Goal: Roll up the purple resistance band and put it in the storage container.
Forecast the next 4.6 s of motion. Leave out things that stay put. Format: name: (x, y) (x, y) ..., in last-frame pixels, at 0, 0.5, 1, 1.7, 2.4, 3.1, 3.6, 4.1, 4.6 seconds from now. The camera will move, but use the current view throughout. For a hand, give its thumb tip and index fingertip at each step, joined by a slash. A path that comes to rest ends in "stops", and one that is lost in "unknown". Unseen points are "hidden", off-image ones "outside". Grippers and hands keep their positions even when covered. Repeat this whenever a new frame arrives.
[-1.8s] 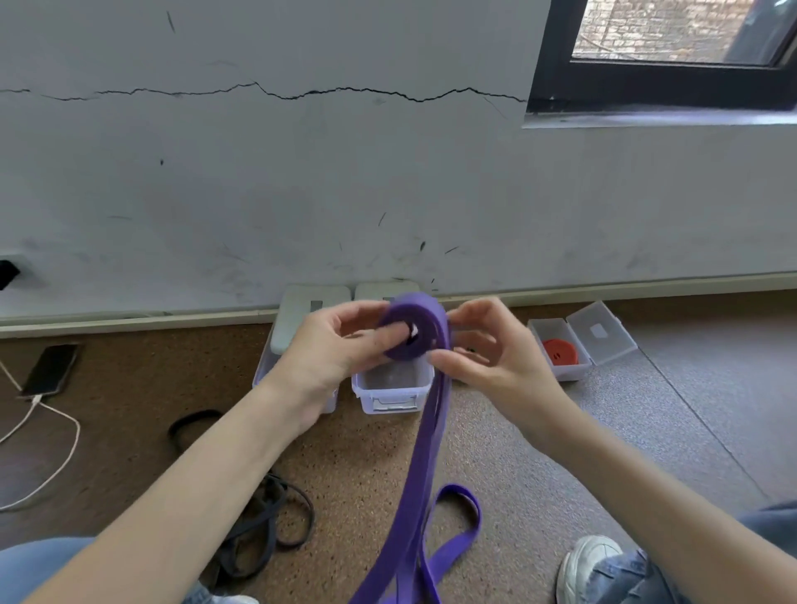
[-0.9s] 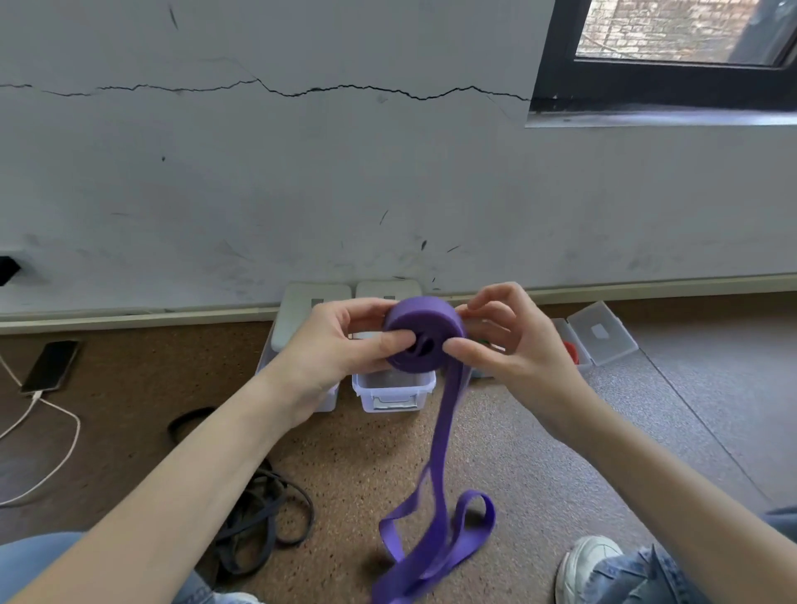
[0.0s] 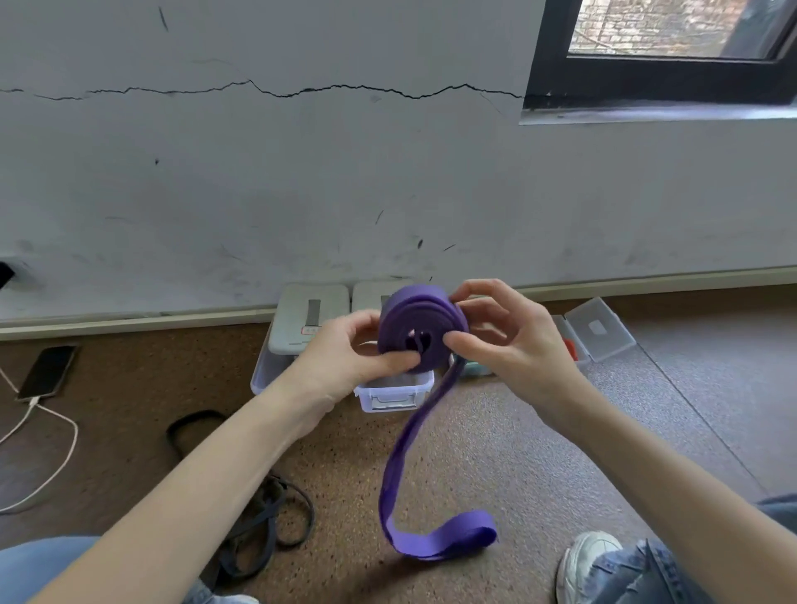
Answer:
purple resistance band: (422, 336) (434, 373) (423, 338) (416, 352) (432, 435) (435, 416) (433, 384) (413, 346) (403, 333)
left hand: (423, 360)/(418, 322) (422, 378)/(430, 342) (408, 353)/(403, 312) (406, 364)/(415, 326) (424, 442)/(434, 410) (431, 412)/(438, 382) (425, 402)/(426, 349) (404, 350)/(409, 330) (389, 330)/(390, 314)
right hand: (442, 338)/(446, 303) (433, 364)/(434, 321) (441, 345)/(442, 303) (434, 355)/(441, 318) (427, 410)/(411, 383) (435, 412)/(441, 367) (444, 358)/(438, 335) (443, 338)/(446, 306) (450, 336)/(449, 297)

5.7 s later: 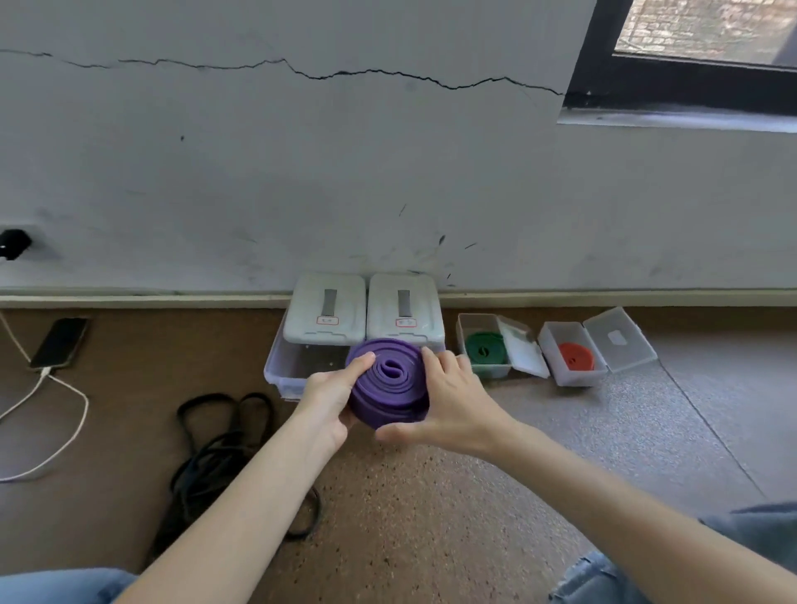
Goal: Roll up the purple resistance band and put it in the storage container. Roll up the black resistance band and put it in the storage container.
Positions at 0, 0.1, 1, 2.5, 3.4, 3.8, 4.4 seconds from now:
purple resistance band: (390, 381) (366, 367) (300, 348) (310, 384) stops
black knotted resistance band: (218, 467) (218, 467) (218, 467) (246, 477) (344, 435) (384, 403) (362, 386)
left hand: (378, 356)/(375, 364) (365, 353)/(361, 362) (282, 385)/(272, 360) (266, 477)/(271, 443) (402, 375)/(388, 383) (407, 411)/(398, 429) (372, 265)/(371, 288)
right hand: (373, 425)/(410, 347) (354, 409)/(393, 338) (310, 384)/(321, 350) (296, 469)/(303, 475) (433, 392)/(424, 294) (417, 334)/(411, 340) (359, 487)/(339, 430)

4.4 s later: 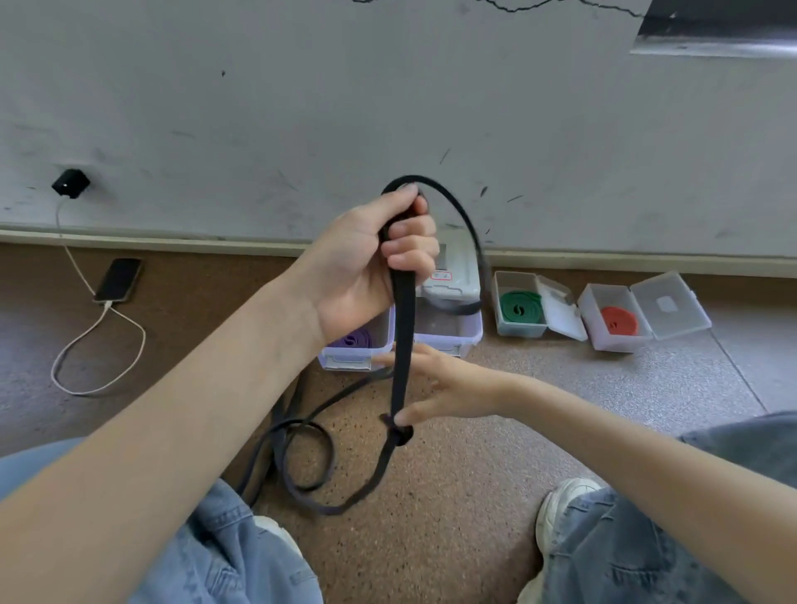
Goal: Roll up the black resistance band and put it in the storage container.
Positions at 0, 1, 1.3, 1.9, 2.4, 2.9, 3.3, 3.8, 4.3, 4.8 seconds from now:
black knotted resistance band: (403, 311) (472, 342) (440, 423) (443, 352) (396, 366) (432, 324) (452, 280) (445, 321) (450, 347) (428, 377)
left hand: (420, 187)/(419, 208) (493, 313)/(480, 303) (388, 345)/(373, 358) (434, 282)/(418, 290) (408, 271)/(386, 294) (341, 344)/(336, 308) (459, 268)/(441, 293) (453, 329)/(440, 345) (454, 362)/(451, 364) (428, 366)/(427, 329)
right hand: (392, 416)/(374, 364) (461, 279)/(442, 303) (503, 326)/(505, 314) (408, 375)/(407, 383) (398, 344)/(386, 301) (431, 330)/(447, 339) (456, 362)/(470, 360) (430, 327)/(447, 333) (436, 353)/(449, 352) (448, 361)/(463, 357)

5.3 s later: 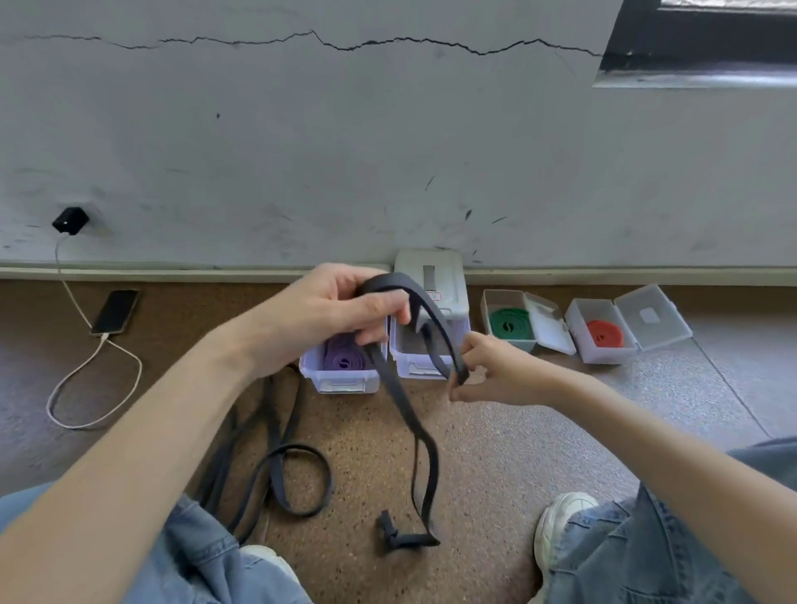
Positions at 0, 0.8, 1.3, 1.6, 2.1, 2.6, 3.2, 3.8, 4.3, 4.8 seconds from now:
black knotted resistance band: (398, 349) (425, 396) (396, 364) (427, 341) (449, 332) (435, 298) (430, 326) (422, 343) (410, 273) (414, 318)
left hand: (414, 296)/(408, 323) (443, 335)/(443, 326) (392, 265)/(396, 254) (401, 278)/(420, 256) (414, 307)/(421, 293) (412, 284)/(423, 282) (428, 333)/(435, 319) (426, 349)/(423, 338) (401, 266)/(402, 262) (425, 328)/(426, 305)
right hand: (450, 397)/(451, 393) (436, 350)/(447, 321) (446, 281)/(461, 244) (426, 309)/(430, 288) (432, 316)/(422, 302) (422, 306)/(428, 277) (431, 334)/(427, 302) (423, 339)/(403, 326) (420, 296)/(438, 284) (421, 301)/(418, 286)

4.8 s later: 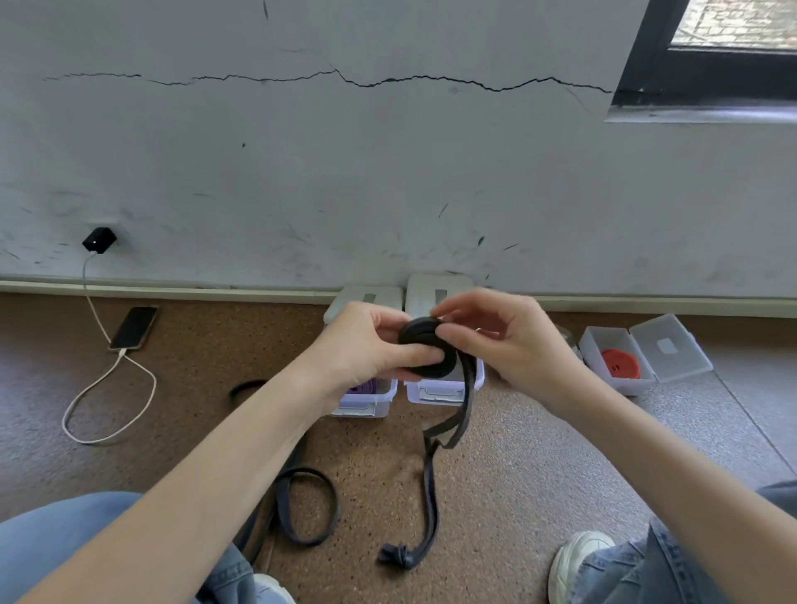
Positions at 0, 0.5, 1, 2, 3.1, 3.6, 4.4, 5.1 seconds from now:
black knotted resistance band: (428, 349) (419, 342) (419, 369) (416, 376) (404, 329) (404, 326) (421, 358) (432, 372)
left hand: (439, 359)/(440, 336) (422, 337)/(434, 326) (427, 377)/(429, 368) (442, 357)/(438, 364) (409, 281)/(413, 306) (420, 311)/(421, 303) (435, 325)/(439, 331) (444, 345)/(448, 343)
right hand: (436, 332)/(433, 317) (442, 348)/(433, 318) (439, 360)/(426, 342) (434, 372)/(438, 355) (432, 335)/(439, 328) (452, 334)/(450, 306) (451, 333)/(432, 315) (448, 334)/(422, 315)

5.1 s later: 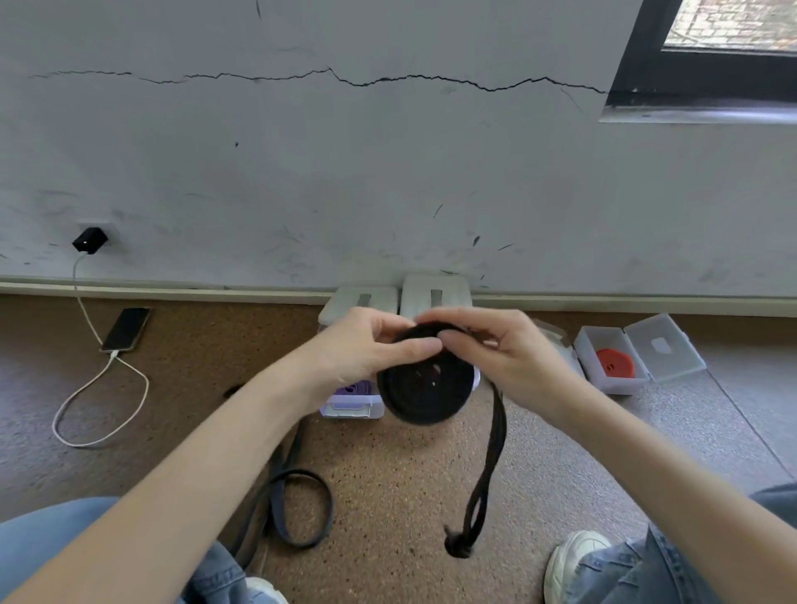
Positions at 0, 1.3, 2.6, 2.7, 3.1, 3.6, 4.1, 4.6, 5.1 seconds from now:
black knotted resistance band: (426, 374) (380, 308) (385, 305) (388, 309) (409, 354) (394, 333) (401, 362) (396, 332) (402, 383)
left hand: (438, 346)/(442, 344) (379, 244)/(381, 266) (363, 250)/(377, 260) (368, 261)/(382, 272) (425, 302)/(429, 313) (402, 279)/(411, 289) (430, 319)/(436, 299) (400, 283)/(404, 276) (398, 339)/(399, 334)
right hand: (442, 335)/(416, 316) (451, 327)/(448, 310) (430, 322)/(435, 288) (432, 321)/(435, 288) (447, 330)/(435, 304) (448, 330)/(447, 309) (448, 335)/(428, 308) (453, 335)/(443, 315) (423, 382)/(429, 364)

